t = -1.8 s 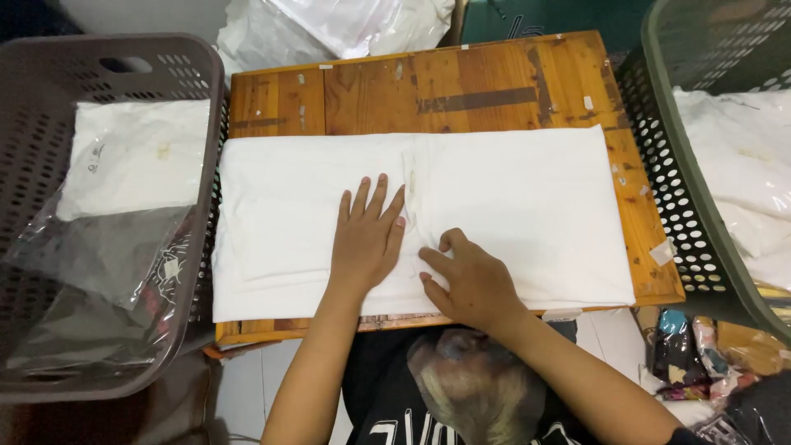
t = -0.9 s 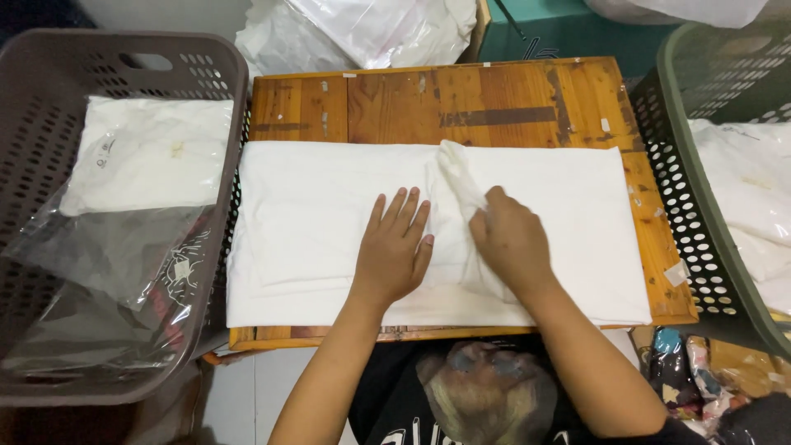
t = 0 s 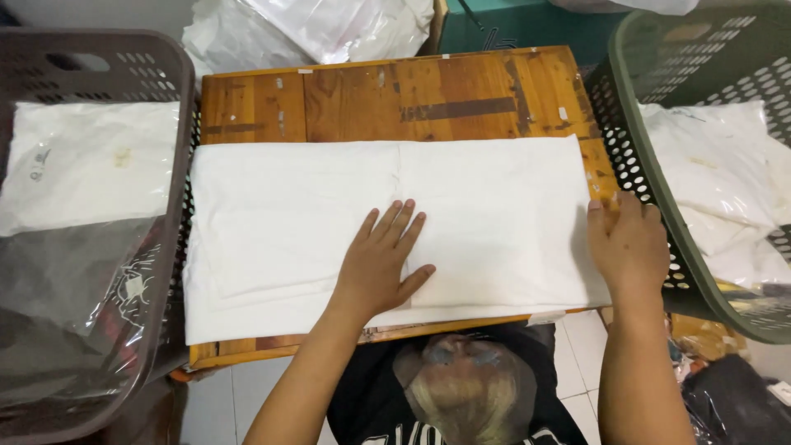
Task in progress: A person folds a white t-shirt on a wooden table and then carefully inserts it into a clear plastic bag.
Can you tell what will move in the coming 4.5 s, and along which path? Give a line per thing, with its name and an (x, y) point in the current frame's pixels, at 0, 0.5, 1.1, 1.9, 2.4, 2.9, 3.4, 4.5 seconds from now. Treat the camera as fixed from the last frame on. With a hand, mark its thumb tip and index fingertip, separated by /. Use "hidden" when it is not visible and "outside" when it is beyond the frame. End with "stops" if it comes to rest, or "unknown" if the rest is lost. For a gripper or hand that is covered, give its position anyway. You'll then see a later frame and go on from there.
white t-shirt: (395, 235) (413, 237) (494, 239) (397, 224) (397, 227) (394, 227) (400, 232) (399, 225)
left hand: (433, 266)/(422, 215) (438, 267)/(432, 214) (544, 261)/(547, 208) (339, 168)/(332, 137) (314, 180)/(296, 147) (332, 207)/(290, 182) (384, 159)/(376, 134) (326, 108)/(316, 118)
right hand: (598, 205)/(619, 198) (603, 208)/(591, 201) (700, 197)/(691, 163) (454, 217)/(464, 185) (436, 222)/(443, 188) (437, 229)/(449, 188) (423, 195)/(436, 160) (492, 137)/(494, 136)

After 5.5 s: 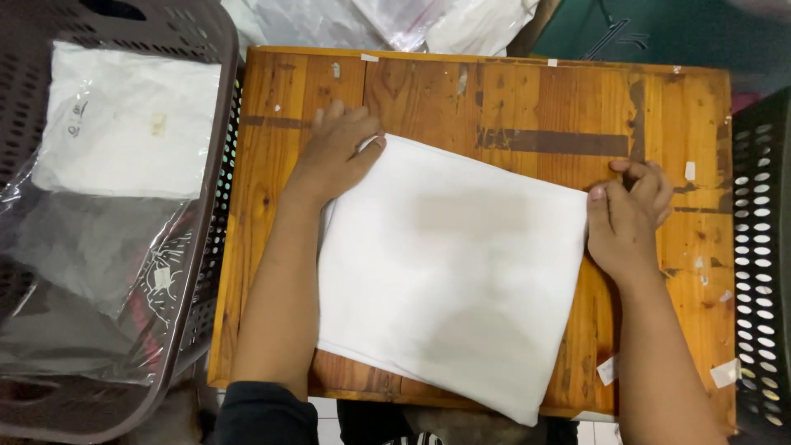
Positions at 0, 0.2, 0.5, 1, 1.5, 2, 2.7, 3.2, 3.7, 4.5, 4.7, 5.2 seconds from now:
white t-shirt: (447, 274) (441, 270) (466, 225) (456, 225) (448, 230) (444, 232) (454, 231) (447, 243) (457, 234) (444, 241) stops
left hand: (380, 138)/(367, 156) (369, 136)/(356, 155) (338, 142)/(340, 160) (328, 154)/(316, 169) (321, 148)/(322, 158) (315, 150)/(315, 161) (313, 152)/(317, 166) (309, 171)/(307, 165) (307, 170)/(301, 170) (306, 168)/(303, 173) (305, 166)/(300, 171) (301, 161)/(298, 167)
right hand: (600, 188)/(591, 207) (598, 173)/(596, 195) (551, 74)/(558, 77) (378, 377)/(367, 344) (389, 363)/(370, 347) (399, 372)/(381, 365) (382, 388)/(373, 359) (362, 394)/(363, 347) (318, 208)/(318, 155) (384, 333)/(372, 289) (383, 339)/(367, 293) (341, 382)/(336, 327)

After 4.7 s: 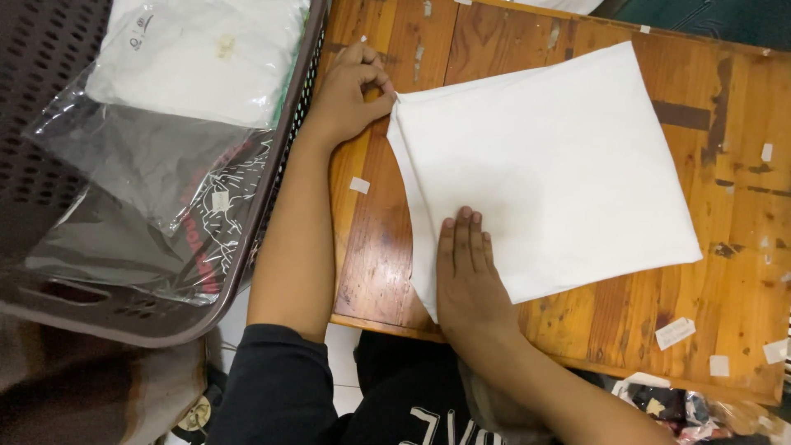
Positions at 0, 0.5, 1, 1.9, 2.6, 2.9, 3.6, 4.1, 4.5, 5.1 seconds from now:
white t-shirt: (539, 180) (540, 178) (542, 181) (546, 185) (529, 186) (546, 188) (550, 193) (543, 201) stops
left hand: (394, 94)/(389, 99) (390, 89)/(387, 95) (391, 87)/(388, 95) (432, 74)/(447, 43) (469, 132)/(436, 92) (495, 180)/(496, 121) (494, 312)/(512, 272) (467, 322)/(458, 320) (465, 325)/(459, 341) (397, 125)/(402, 112)
right hand: (457, 274)/(449, 225) (417, 309)/(419, 253) (413, 237)/(422, 176) (589, 143)/(583, 100) (617, 67)/(616, 34) (666, 159)/(651, 114) (681, 253)/(703, 246) (693, 236)/(713, 276) (687, 248)/(707, 250) (649, 62)/(637, 55)

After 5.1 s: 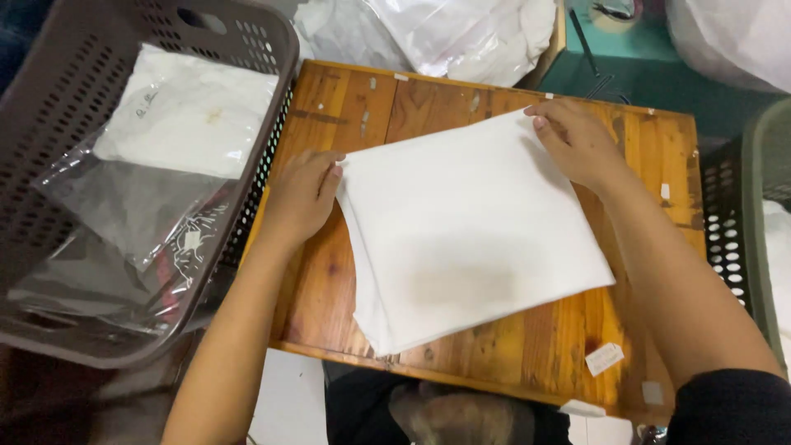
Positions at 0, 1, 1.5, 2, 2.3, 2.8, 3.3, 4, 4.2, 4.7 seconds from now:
white t-shirt: (463, 232) (464, 213) (462, 209) (466, 210) (469, 212) (468, 213) (468, 216) (462, 208) (453, 221) (455, 225)
left hand: (336, 169)/(343, 160) (344, 147)/(342, 166) (361, 150)/(362, 152) (354, 146)/(341, 165) (350, 145)/(347, 159) (354, 148)/(346, 161) (349, 146)/(342, 162) (426, 186)/(415, 131) (430, 207)/(402, 161) (432, 256)/(402, 198)
right hand: (536, 120)/(530, 115) (526, 94)/(527, 109) (527, 94)/(524, 104) (524, 98)/(512, 105) (522, 102)/(512, 105) (527, 97)/(515, 92) (523, 100)/(513, 91) (505, 134)/(505, 97) (471, 180)/(466, 150) (530, 205)/(538, 163)

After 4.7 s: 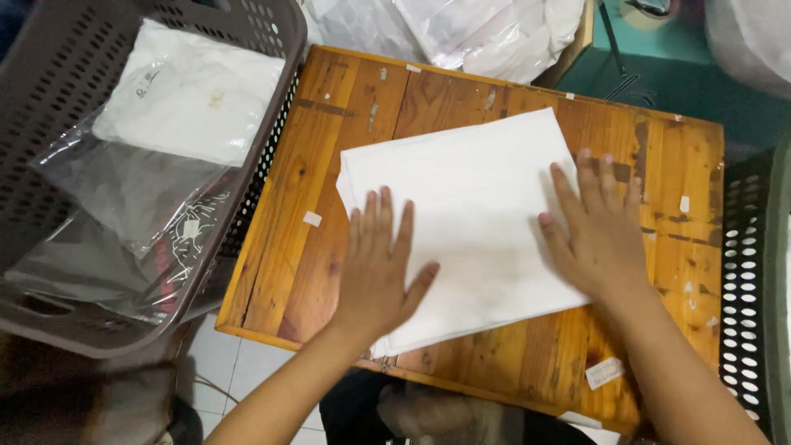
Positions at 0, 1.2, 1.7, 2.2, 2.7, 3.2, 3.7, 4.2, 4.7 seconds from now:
white t-shirt: (463, 232) (479, 250) (475, 312) (456, 394) (533, 410) (491, 244) (483, 270) (489, 316) (482, 299)
left hand: (437, 265)/(409, 203) (347, 321)/(350, 296) (330, 249)/(332, 251) (292, 387)/(316, 361) (276, 426)/(275, 370) (429, 221)/(402, 164) (450, 355)/(430, 291) (452, 308)/(453, 254) (417, 263)/(370, 201)
right hand: (543, 216)/(555, 170) (417, 341)/(402, 307) (478, 431)/(439, 397) outside outside (572, 238)/(600, 193) (516, 354)/(519, 303) (448, 343)/(458, 276) (532, 239)/(543, 203)

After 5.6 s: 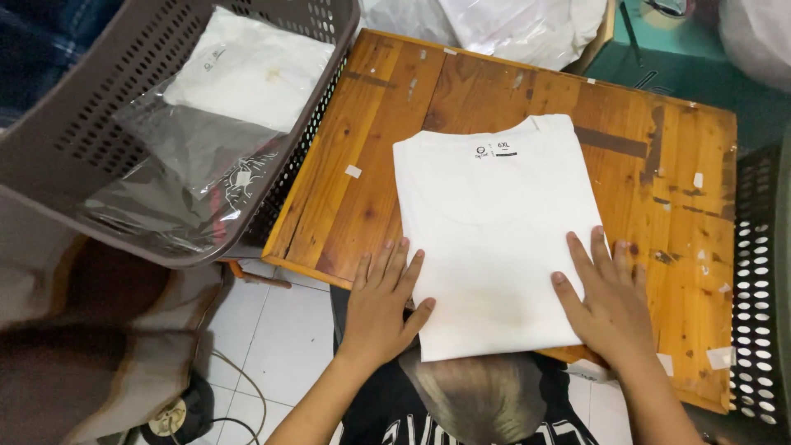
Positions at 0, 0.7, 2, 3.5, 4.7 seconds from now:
white t-shirt: (497, 241) (584, 246) (584, 246) (584, 246) (580, 276)
clear plastic bag: (198, 136) (187, 136) (376, 192) (561, 113) (362, 134)
left hand: (433, 299)/(421, 251) (272, 165)/(261, 135) (428, 225)/(435, 211) (487, 121)/(454, 79) (417, 214)/(418, 185)
right hand: (558, 273)/(572, 235) (469, 348)/(457, 291) (464, 220)/(449, 198) (701, 121)/(624, 134) (559, 190)/(572, 201)

